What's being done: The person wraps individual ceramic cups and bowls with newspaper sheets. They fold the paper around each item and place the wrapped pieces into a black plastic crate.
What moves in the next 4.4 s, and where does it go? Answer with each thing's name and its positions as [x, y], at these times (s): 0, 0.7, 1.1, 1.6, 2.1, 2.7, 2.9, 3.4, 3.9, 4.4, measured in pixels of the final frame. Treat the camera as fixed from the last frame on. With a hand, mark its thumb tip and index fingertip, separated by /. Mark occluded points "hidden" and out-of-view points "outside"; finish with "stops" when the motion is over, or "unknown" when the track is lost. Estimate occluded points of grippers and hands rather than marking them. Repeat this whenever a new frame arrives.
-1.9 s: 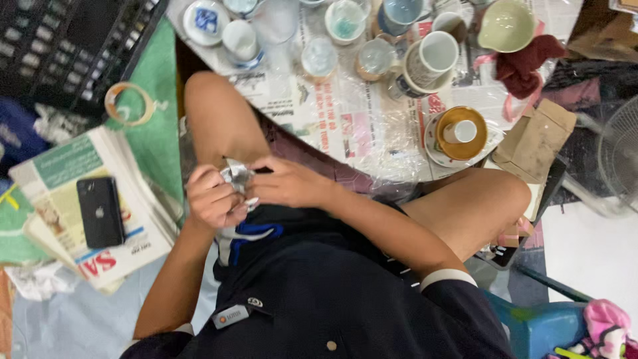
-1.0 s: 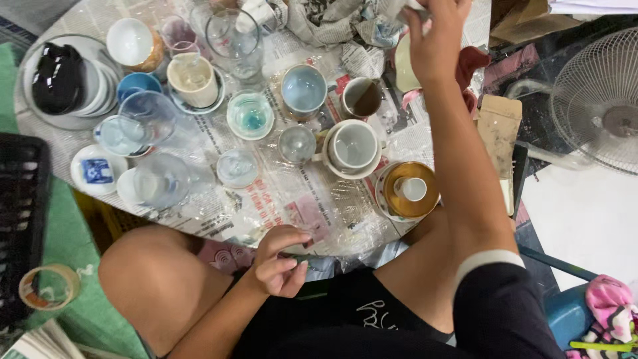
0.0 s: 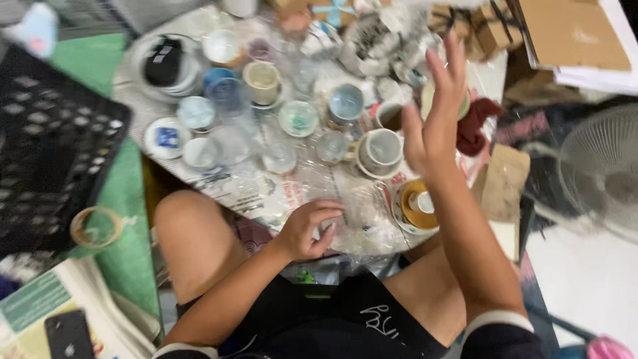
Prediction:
newspaper sheet with blue headline: hidden hidden outside outside [270, 262] [301, 235] [297, 236] [316, 228] [325, 238] [305, 230]
left hand: [335, 225]/[338, 210] outside outside outside [241, 233]/[242, 239] [296, 232]/[293, 237] [271, 219]/[276, 224] [308, 244]/[290, 215] [327, 278]/[323, 228] [294, 239]/[311, 216]
right hand: [407, 101]/[432, 52] outside/[110, 304] outside/[92, 315] [146, 321]/[135, 273] [287, 285]/[282, 269] [299, 251]/[299, 236] [314, 239]/[312, 239] [355, 211]/[341, 212] [355, 222]/[332, 232] [296, 258]/[304, 234]

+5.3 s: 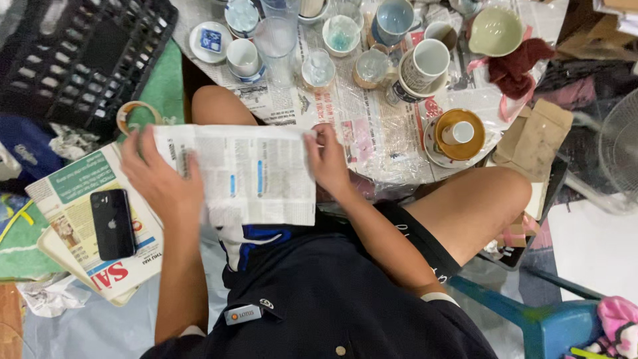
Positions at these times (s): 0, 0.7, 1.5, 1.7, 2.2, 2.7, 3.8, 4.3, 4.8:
newspaper sheet with blue headline: [239, 175] [254, 148] [259, 138] [254, 138] [247, 145] [247, 150] [243, 151] [241, 151] [237, 150]
left hand: [199, 152]/[175, 137] [286, 150]/[277, 121] [287, 146]/[281, 124] [287, 145]/[281, 123] [283, 145]/[280, 125] [281, 145]/[279, 125] stops
right hand: [308, 137]/[314, 133] [474, 17]/[474, 14] [540, 26]/[542, 41] [509, 32]/[495, 51] [346, 80]/[350, 80] [295, 48]/[299, 49] [233, 5]/outside outside outside

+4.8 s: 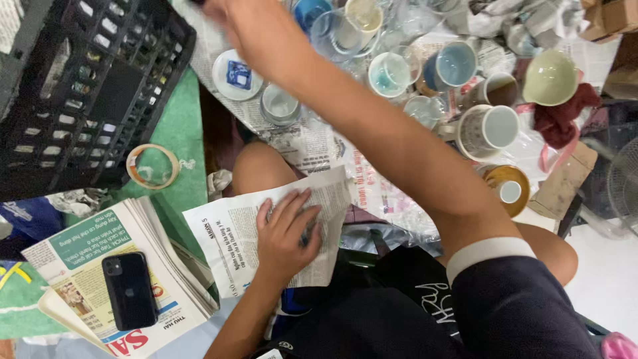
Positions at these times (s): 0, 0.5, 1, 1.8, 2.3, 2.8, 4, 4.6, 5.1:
newspaper sheet with blue headline: [271, 231] [260, 229] [270, 242] [296, 240] [294, 235] [264, 255] [277, 260] [281, 253] [272, 257]
black leaf-shaped dish: [199, 3] [255, 232] [264, 241] [282, 253] [287, 255] hidden hidden hidden hidden
left hand: [315, 224]/[316, 207] [312, 240]/[304, 232] [282, 297]/[283, 290] [268, 285]/[266, 270] [278, 277]/[274, 261] [261, 275]/[261, 270] [279, 264]/[275, 238] [277, 266]/[277, 243] [278, 263]/[274, 250]
right hand: [226, 27]/[214, 9] [286, 248]/[275, 232] [299, 253]/[286, 258] [301, 262]/[289, 264] [321, 199]/[317, 184] [277, 289]/[267, 255] [287, 288]/[279, 245] [308, 261]/[310, 255] [294, 274]/[273, 247]

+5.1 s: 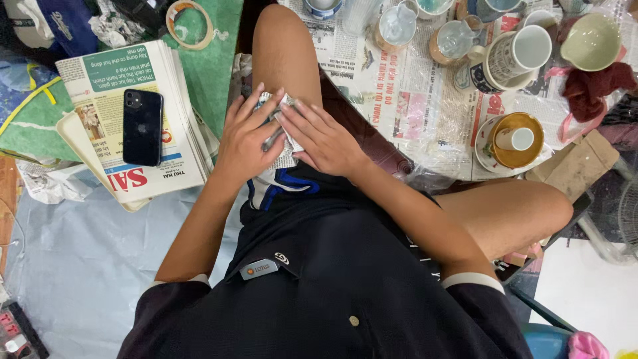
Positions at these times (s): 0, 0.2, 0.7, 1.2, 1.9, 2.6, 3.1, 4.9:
newspaper sheet with blue headline: [279, 130] [278, 130] [268, 129] [274, 112] [276, 121] [272, 110] [280, 114] outside
left hand: [284, 136]/[283, 122] [277, 134]/[279, 119] [250, 144]/[251, 159] [294, 132]/[282, 125] [289, 161]/[281, 125] [279, 133]/[277, 126] [267, 131]/[278, 125] [430, 95]/[447, 67]
right hand: [294, 158]/[282, 116] [293, 159]/[274, 114] [291, 155]/[272, 108] [289, 150]/[280, 116] [303, 155]/[280, 119] [294, 150]/[275, 129] [308, 146]/[292, 138] outside

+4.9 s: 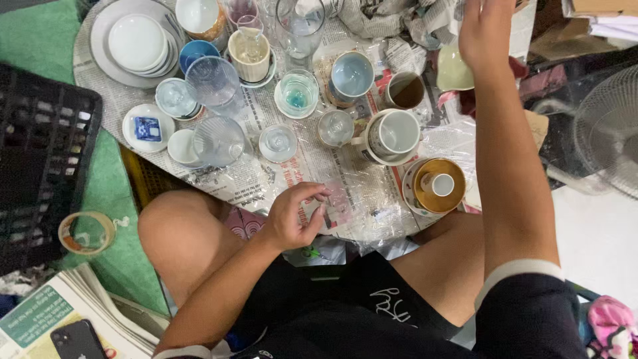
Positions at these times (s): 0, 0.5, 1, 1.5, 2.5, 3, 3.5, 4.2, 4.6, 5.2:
newspaper sheet with blue headline: [477, 8] [419, 28] [419, 28] [419, 28] hidden hidden hidden hidden hidden hidden
newspaper sheet with light-blue panel: hidden hidden outside outside [306, 273] [314, 254] [303, 233] [289, 217] [285, 251] [294, 241]
left hand: [324, 207]/[322, 186] [260, 259]/[264, 257] outside outside [314, 287]/[307, 258] [315, 271]/[313, 248] [292, 237]/[291, 221] [246, 220]/[248, 213] [256, 219]/[257, 211] [294, 250]/[281, 223]
right hand: outside [295, 234]/[285, 169] outside outside/[121, 343] [331, 280]/[302, 220] [347, 244]/[318, 199] [316, 231]/[317, 205] [316, 220]/[349, 193] [305, 264]/[304, 239] [299, 250]/[298, 236]

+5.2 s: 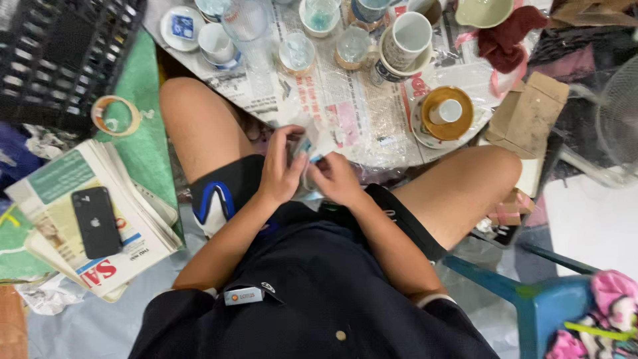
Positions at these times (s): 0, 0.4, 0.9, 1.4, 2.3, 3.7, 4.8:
newspaper sheet with light-blue panel: [307, 152] [284, 147] [206, 169] [209, 166] [209, 171] [224, 168] [191, 191]
small white ceramic cup: [216, 42] [216, 42] [216, 42] [216, 42] [176, 35] [196, 176] hidden
left hand: [307, 154]/[298, 126] [254, 168]/[255, 159] [155, 175]/[107, 169] [249, 181]/[244, 154] [248, 186]/[244, 161] [211, 196]/[196, 180] [175, 186]/[169, 153]
right hand: [310, 169]/[310, 156] [308, 160]/[317, 149] [270, 148]/[282, 129] [218, 79]/[207, 66] [193, 72]/[182, 65] [228, 176]/[218, 161] [200, 213]/[185, 173]

